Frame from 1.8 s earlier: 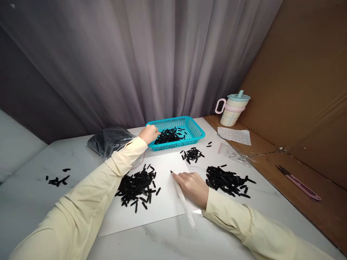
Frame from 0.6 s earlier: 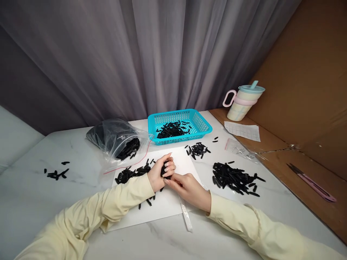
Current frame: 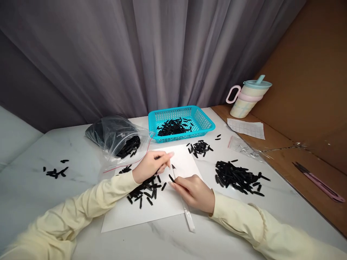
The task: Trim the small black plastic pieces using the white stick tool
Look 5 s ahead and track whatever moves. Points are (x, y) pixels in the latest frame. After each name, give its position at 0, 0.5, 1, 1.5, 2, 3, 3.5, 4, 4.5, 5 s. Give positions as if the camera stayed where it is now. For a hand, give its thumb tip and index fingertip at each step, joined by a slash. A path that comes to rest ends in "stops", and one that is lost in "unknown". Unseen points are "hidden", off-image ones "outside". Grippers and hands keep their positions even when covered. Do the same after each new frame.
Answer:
handful of small black plastic pieces: (158, 158) (156, 173) (155, 174) (155, 175) (154, 175) (154, 175) (154, 175) (154, 175) (155, 173) (157, 172)
left hand: (172, 153)/(168, 164) (171, 173)/(165, 182) (170, 174)/(164, 184) (169, 175)/(165, 183) (169, 175)/(165, 183) (169, 174)/(165, 183) (169, 176)/(169, 180) (169, 175)/(169, 181) (170, 173)/(171, 179) (171, 170)/(173, 175)
right hand: (173, 184)/(181, 194) (174, 185)/(178, 193) (174, 184)/(178, 192) (174, 184)/(175, 188) (174, 184)/(175, 188) (174, 182)/(173, 185) (173, 183)/(173, 183) (175, 181)/(174, 182) (177, 178)/(177, 180) (178, 130)/(179, 131)

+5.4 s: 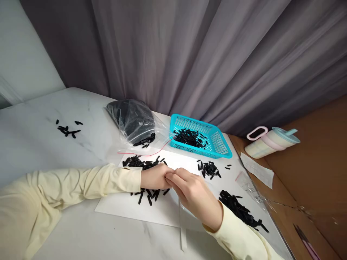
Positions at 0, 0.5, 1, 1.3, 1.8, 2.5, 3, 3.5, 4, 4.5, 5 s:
left hand: (174, 184)/(173, 187) (179, 191)/(180, 190) (179, 190)/(180, 192) (180, 188)/(180, 192) (179, 189)/(179, 191) (178, 189)/(179, 190) (179, 190)/(180, 190) (178, 190)/(180, 190) (178, 190)/(180, 190) stops
right hand: (172, 180)/(166, 182) (191, 188)/(188, 191) (190, 188)/(189, 194) (191, 187)/(189, 197) (191, 188)/(191, 196) (191, 190)/(190, 196) (191, 190)/(191, 196) (191, 191)/(190, 195) (191, 194)/(190, 194) stops

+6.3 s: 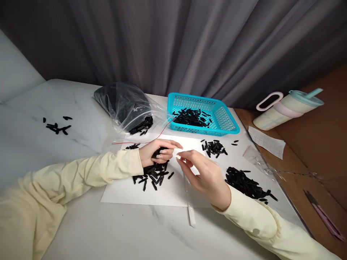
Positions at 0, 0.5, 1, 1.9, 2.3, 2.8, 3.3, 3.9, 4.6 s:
handful of small black plastic pieces: (158, 153) (158, 154) (160, 156) (168, 168) (168, 173) (167, 175) (167, 174) (167, 173) (168, 171)
small black plastic piece: hidden hidden hidden (186, 175) (187, 175) (187, 175) (188, 175) (188, 178) (197, 177)
left hand: (176, 150)/(181, 148) (173, 145)/(175, 143) (173, 147)/(176, 145) (185, 172)/(185, 174) (182, 177)/(188, 175) (182, 177)/(188, 175) (181, 175)/(184, 179) (182, 176)/(185, 177) (182, 175)/(187, 174)
right hand: (182, 161)/(177, 160) (163, 171)/(155, 165) (163, 178)/(156, 174) (192, 178)/(189, 176) (192, 177)/(190, 175) (194, 176)/(191, 175) (194, 177)/(192, 176) (192, 179)/(191, 181) (194, 179)/(200, 179)

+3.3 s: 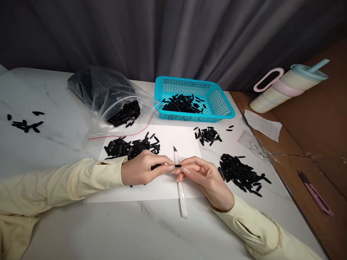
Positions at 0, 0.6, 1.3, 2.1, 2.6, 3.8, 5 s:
handful of small black plastic pieces: (156, 167) (156, 166) (156, 164) (154, 166) (154, 168) (154, 165) (153, 152)
small black plastic piece: (178, 166) (178, 170) (187, 168) (179, 167) (179, 167) (179, 168) hidden
left hand: (171, 167)/(175, 171) (172, 168)/(176, 169) (172, 167)/(177, 165) (171, 167)/(183, 164) (170, 167)/(180, 163) (171, 165)/(178, 166) (171, 153)/(173, 155)
right hand: (184, 168)/(182, 168) (181, 171)/(181, 173) (183, 171)/(190, 170) (187, 167)/(184, 163) (186, 168)/(186, 162) (186, 168)/(183, 163) (196, 102)/(195, 98)

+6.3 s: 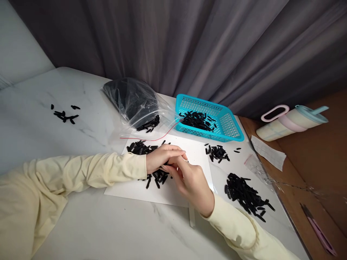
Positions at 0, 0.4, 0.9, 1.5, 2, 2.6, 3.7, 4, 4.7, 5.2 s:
handful of small black plastic pieces: hidden (167, 169) (173, 169) (174, 166) (174, 167) (173, 164) (173, 162) (173, 162) (172, 166) (172, 166)
small black plastic piece: hidden (189, 170) (193, 176) (188, 180) (195, 179) (195, 178) (194, 175) stops
left hand: (187, 152)/(185, 159) (191, 159)/(186, 167) (189, 176)/(188, 176) (192, 177)/(187, 179) (192, 182)/(191, 180) (192, 174)/(188, 177) (191, 172)/(189, 174) (191, 171)/(190, 173) (190, 174)/(190, 173) (189, 174)/(189, 173)
right hand: (169, 165)/(169, 169) (193, 168)/(195, 171) (199, 174)/(199, 180) (189, 183)/(189, 173) (197, 181)/(203, 190) (195, 180)/(196, 182) (198, 180)/(196, 177) (198, 180)/(197, 178) (195, 180)/(197, 177) (198, 177)/(194, 178)

